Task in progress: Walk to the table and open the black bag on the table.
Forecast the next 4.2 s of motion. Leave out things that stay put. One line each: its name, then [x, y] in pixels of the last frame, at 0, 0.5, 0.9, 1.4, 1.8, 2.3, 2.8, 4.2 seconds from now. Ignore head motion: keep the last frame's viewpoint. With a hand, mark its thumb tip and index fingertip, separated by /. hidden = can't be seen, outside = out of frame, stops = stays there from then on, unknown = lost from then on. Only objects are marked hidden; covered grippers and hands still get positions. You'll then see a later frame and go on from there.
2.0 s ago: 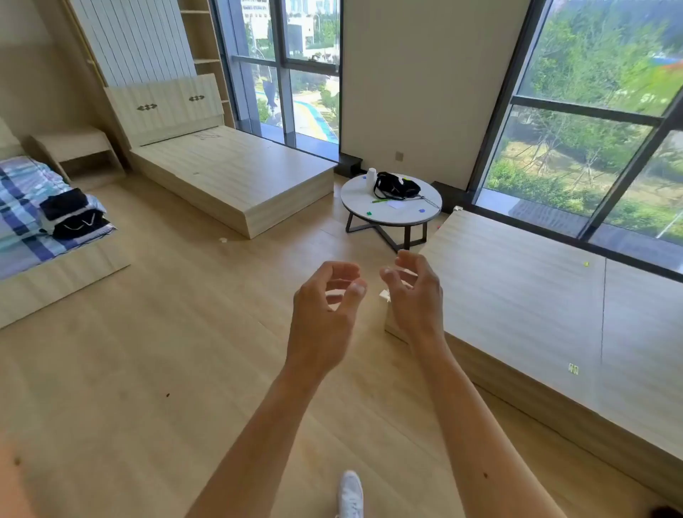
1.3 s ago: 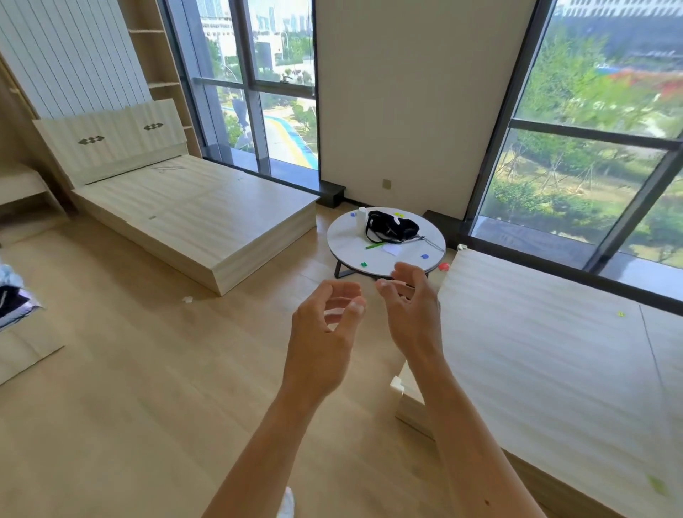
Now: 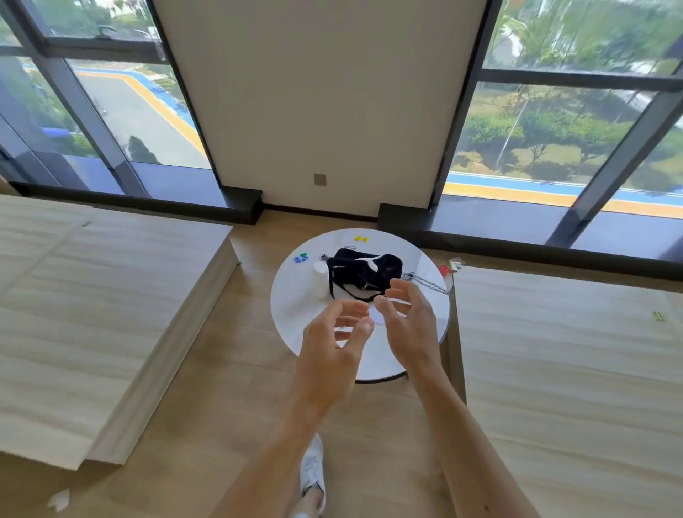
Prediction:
black furry bag with white patch: [364, 271] [364, 271] [364, 271] [364, 271] [364, 271] [365, 266] [365, 258] [364, 257]
left hand: [366, 319]/[372, 311] [368, 233]/[371, 232] [374, 235]/[375, 236] [366, 266]/[367, 265] [365, 284]/[363, 279] [365, 275]/[365, 268] [369, 251]/[370, 256] [334, 245]/[332, 248]
right hand: [379, 296]/[388, 280] [374, 238]/[381, 232] [380, 238]/[384, 232] [374, 267]/[378, 260] [375, 288]/[384, 273] [382, 272]/[382, 262] [377, 255]/[381, 250] [388, 251]/[387, 248]

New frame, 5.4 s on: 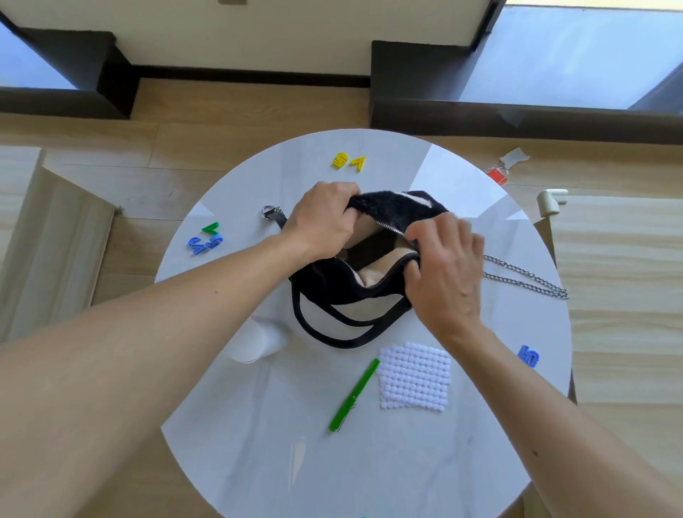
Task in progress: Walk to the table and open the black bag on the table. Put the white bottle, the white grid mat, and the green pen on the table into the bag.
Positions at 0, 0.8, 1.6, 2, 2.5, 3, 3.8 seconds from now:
black furry bag with white patch: [371, 248] [383, 260] [383, 265] [378, 259] [376, 250] [385, 252] [379, 249]
white cylindrical bottle: [254, 341] [254, 341] [254, 341] [254, 341] [254, 341] [254, 341] [427, 263]
left hand: [350, 206]/[352, 211] [330, 187]/[362, 184] [360, 264]/[356, 233] [334, 259]/[349, 231] [324, 252]/[338, 212] [322, 259]/[340, 211] [329, 260]/[348, 207]
right hand: [422, 264]/[416, 238] [401, 328]/[417, 343] [413, 291]/[413, 243] [409, 278]/[416, 235] [398, 275]/[404, 239] [224, 382]/[256, 314] [423, 276]/[476, 253]

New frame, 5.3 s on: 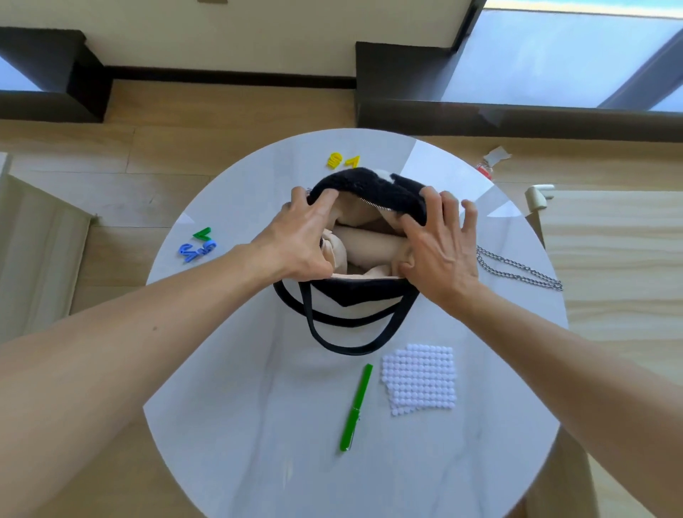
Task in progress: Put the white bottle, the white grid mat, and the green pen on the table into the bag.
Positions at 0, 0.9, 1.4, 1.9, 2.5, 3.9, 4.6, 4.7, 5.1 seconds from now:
black furry bag with white patch: [368, 237] [381, 245] stops
white grid mat: [419, 379] [419, 379] [421, 405] [456, 288] [364, 260] stops
green pen: [356, 407] [356, 407] [356, 407] [356, 407] [356, 407] [353, 421] [382, 364] [424, 298] [344, 268]
left hand: [316, 257]/[332, 207] [333, 275]/[347, 223] [331, 281]/[345, 224] [327, 284]/[342, 226] [330, 277]/[339, 219] [323, 287]/[337, 228] [321, 289]/[334, 232] [320, 290]/[334, 233] [330, 294]/[337, 228]
right hand: [410, 269]/[408, 227] [415, 402]/[418, 347] [422, 398]/[428, 368] [466, 288]/[467, 290] [395, 261]/[386, 259] [374, 384]/[354, 380] [383, 367]/[380, 357] [419, 308]/[424, 299] [357, 275]/[349, 270]

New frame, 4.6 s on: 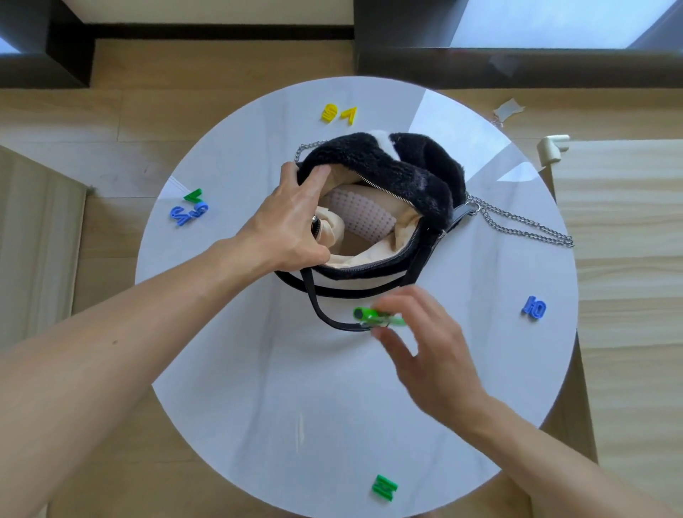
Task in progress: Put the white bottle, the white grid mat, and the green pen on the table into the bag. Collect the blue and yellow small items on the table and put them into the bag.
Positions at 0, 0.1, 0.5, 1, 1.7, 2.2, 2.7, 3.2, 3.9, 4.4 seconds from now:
black furry bag with white patch: [378, 206] [376, 205] [376, 203] [370, 211] [373, 219] [366, 216] stops
green pen: [378, 317] [420, 245] [339, 224] [350, 231] [363, 241] stops
small blue plastic number: [534, 308] [534, 308] [534, 308] [534, 308] [535, 307] [485, 335] [372, 501] [360, 399] [189, 248] hidden
left hand: [314, 245]/[326, 183] [313, 246]/[326, 184] [324, 249]/[329, 179] [326, 264]/[330, 200] [334, 261]/[337, 209] [339, 334]/[324, 283] [325, 392]/[323, 351] [329, 374]/[328, 352] [191, 227]/[214, 218] [186, 217]/[173, 202]
right hand: [378, 321]/[375, 310] [415, 255]/[420, 244] [354, 232]/[345, 227] [355, 251]/[353, 255] [526, 312]/[545, 282] [474, 338]/[479, 316] [390, 493]/[374, 495] [376, 397]/[354, 399] [194, 260]/[187, 224] [201, 214]/[188, 183]

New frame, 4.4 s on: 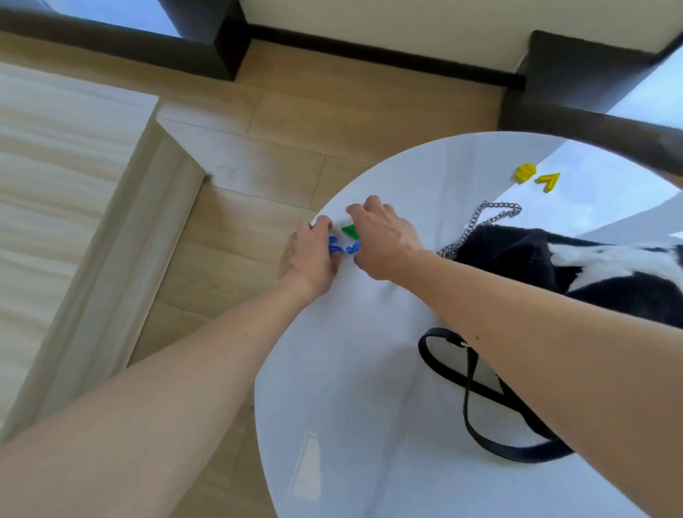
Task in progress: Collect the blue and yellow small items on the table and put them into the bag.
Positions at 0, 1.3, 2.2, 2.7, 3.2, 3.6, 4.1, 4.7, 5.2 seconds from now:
black furry bag with white patch: [576, 283] [576, 283] [576, 283] [576, 283] [576, 283] [576, 283] [572, 314] [583, 308] [585, 314]
bunch of blue and green plastic pieces: [345, 242] [357, 215] [415, 235] [448, 214] [537, 285] [646, 370] [593, 345] [586, 347] [586, 347]
pair of yellow plastic pieces: [537, 177] [537, 177] [519, 165] [519, 122] outside [666, 339] hidden hidden [622, 366]
left hand: [339, 250]/[329, 229] [339, 190]/[384, 200] [410, 193]/[424, 222] [430, 157]/[465, 193] [681, 162]/outside [656, 238]/outside [601, 339]/[580, 337] [650, 393]/[649, 382] [509, 321]/[512, 325]
right hand: [360, 253]/[354, 215] [338, 221]/[352, 215] [523, 170]/[527, 159] [502, 137]/[510, 120] [636, 299]/[658, 266] outside outside outside [560, 409]/[560, 401]

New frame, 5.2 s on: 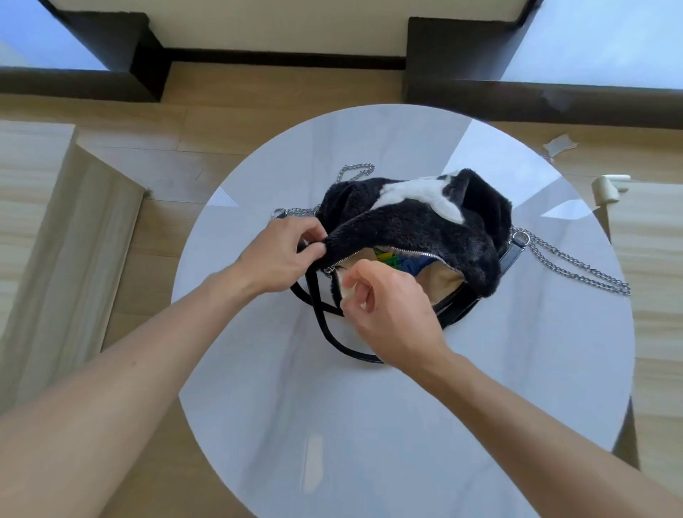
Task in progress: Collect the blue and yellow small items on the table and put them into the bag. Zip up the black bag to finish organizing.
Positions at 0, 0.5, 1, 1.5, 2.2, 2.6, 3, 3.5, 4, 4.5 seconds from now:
black furry bag with white patch: [411, 237] [413, 237] [417, 234] [416, 232] [397, 229] [396, 237] [392, 239] [396, 240] [393, 243] [389, 246]
left hand: [322, 245]/[325, 247] [324, 214]/[328, 227] [340, 204]/[337, 215] [336, 238]/[351, 212] [314, 222]/[326, 209] [341, 247]/[348, 213] [424, 263]/[418, 260] [421, 253]/[415, 251] [412, 275]/[400, 282] [409, 294]/[410, 275]
right hand: [348, 296]/[345, 289] [321, 265]/[353, 265] [329, 241]/[345, 228] [355, 234]/[353, 224] [417, 226]/[420, 245] [444, 272]/[440, 279] [436, 290]/[434, 297] [438, 291]/[435, 294] [423, 298]/[417, 295] [421, 323]/[420, 310]

